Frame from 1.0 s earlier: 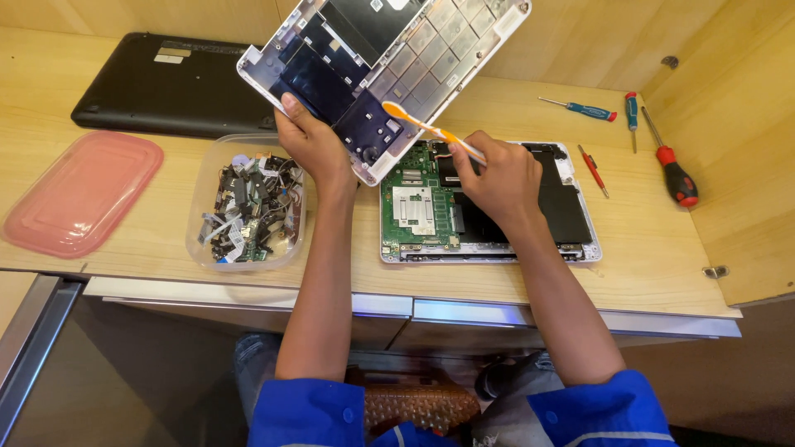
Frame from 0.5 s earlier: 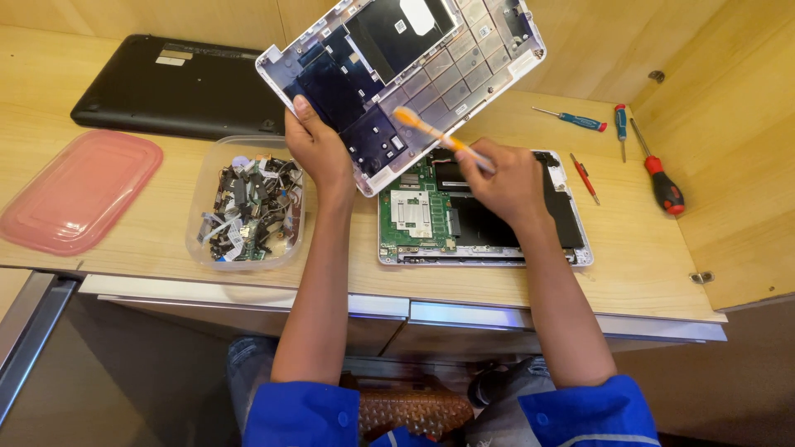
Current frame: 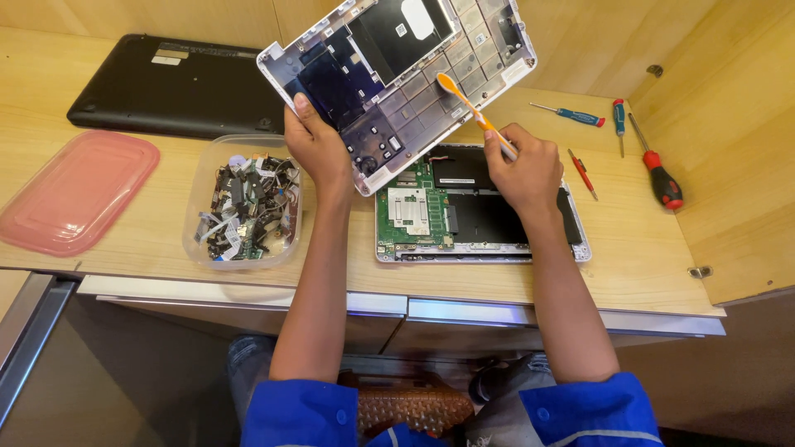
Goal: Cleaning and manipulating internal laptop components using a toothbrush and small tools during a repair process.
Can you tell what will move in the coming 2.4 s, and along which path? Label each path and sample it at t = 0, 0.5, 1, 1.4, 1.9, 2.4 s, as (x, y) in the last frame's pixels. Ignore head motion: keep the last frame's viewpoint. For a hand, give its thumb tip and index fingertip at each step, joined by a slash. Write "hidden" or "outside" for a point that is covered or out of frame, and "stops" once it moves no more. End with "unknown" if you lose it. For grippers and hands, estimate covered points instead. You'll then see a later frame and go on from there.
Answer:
white-edged laptop bottom cover: (397, 78) (440, 93) (472, 90) (499, 82) (511, 94) (506, 96)
orange and white toothbrush: (478, 117) (505, 93) (526, 109) (576, 94) stops
left hand: (299, 96)/(316, 99) (353, 107)/(372, 126) (379, 108)/(394, 130) (403, 85)/(416, 98) (406, 90)/(425, 98) (411, 93)/(413, 113)
right hand: (491, 136)/(498, 150) (453, 147)/(499, 138) (464, 138)/(522, 121) (479, 134)/(549, 121) (473, 143)/(541, 126) (477, 139)/(541, 130)

